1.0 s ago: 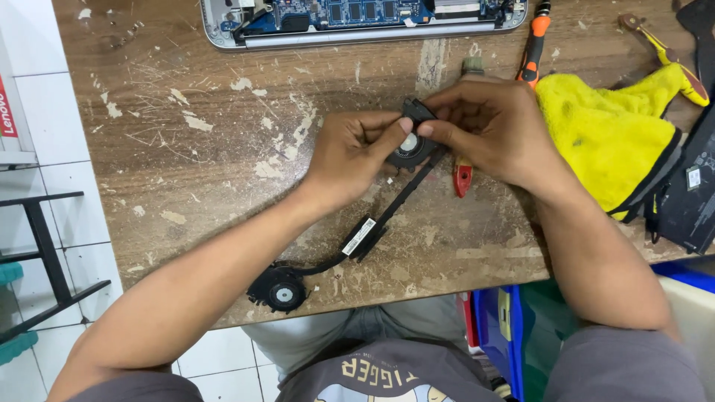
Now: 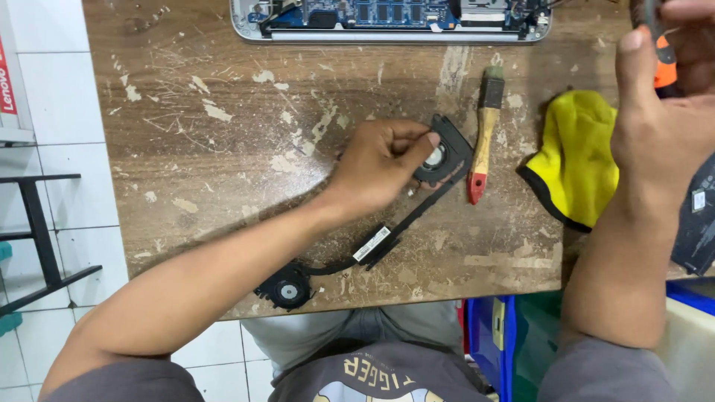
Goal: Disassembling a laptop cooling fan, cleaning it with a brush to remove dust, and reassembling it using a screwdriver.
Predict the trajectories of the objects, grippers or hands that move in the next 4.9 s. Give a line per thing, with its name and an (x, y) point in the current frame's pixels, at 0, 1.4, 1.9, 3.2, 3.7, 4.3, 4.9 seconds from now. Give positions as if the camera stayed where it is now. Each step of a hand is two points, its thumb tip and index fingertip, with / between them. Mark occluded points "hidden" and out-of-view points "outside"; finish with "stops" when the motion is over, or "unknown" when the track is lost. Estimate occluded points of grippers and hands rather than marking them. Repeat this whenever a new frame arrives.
orange and black screwdriver: (659, 54) (557, 86) (545, 97) (539, 127) (568, 113) (503, 126) (498, 126)
left hand: (435, 142)/(445, 147) (426, 156)/(432, 146) (438, 153)/(447, 137) (438, 156)/(443, 150) (432, 158)/(433, 121) (432, 156)/(437, 123) (447, 177)/(442, 146)
right hand: (639, 30)/(663, 15) (551, 78)/(608, 53) (536, 78)/(590, 61) (508, 135)/(585, 98) (540, 89)/(570, 53) (459, 139)/(466, 133) (455, 137)/(464, 128)

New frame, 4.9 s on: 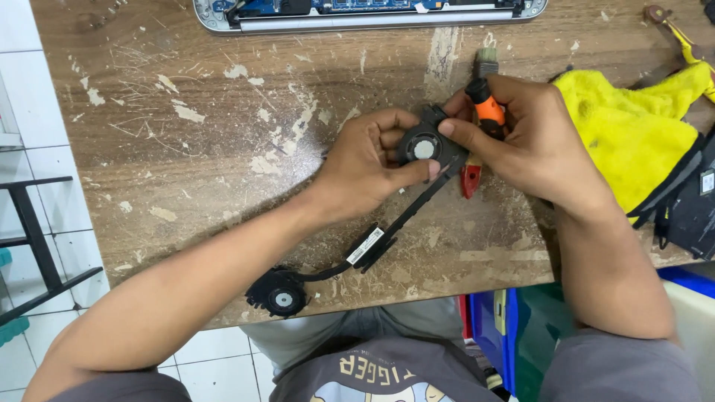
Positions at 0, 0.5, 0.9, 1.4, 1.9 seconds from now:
orange and black screwdriver: (489, 114) (568, 83) (552, 96) (556, 103) (556, 85)
left hand: (437, 171)/(431, 137) (429, 170)/(425, 137) (431, 167)/(430, 133) (418, 130)/(432, 134) (420, 140)/(432, 131)
right hand: (444, 126)/(453, 117) (559, 64)/(541, 47) (542, 102)/(572, 73) (543, 87)/(624, 48) (538, 73)/(627, 19)

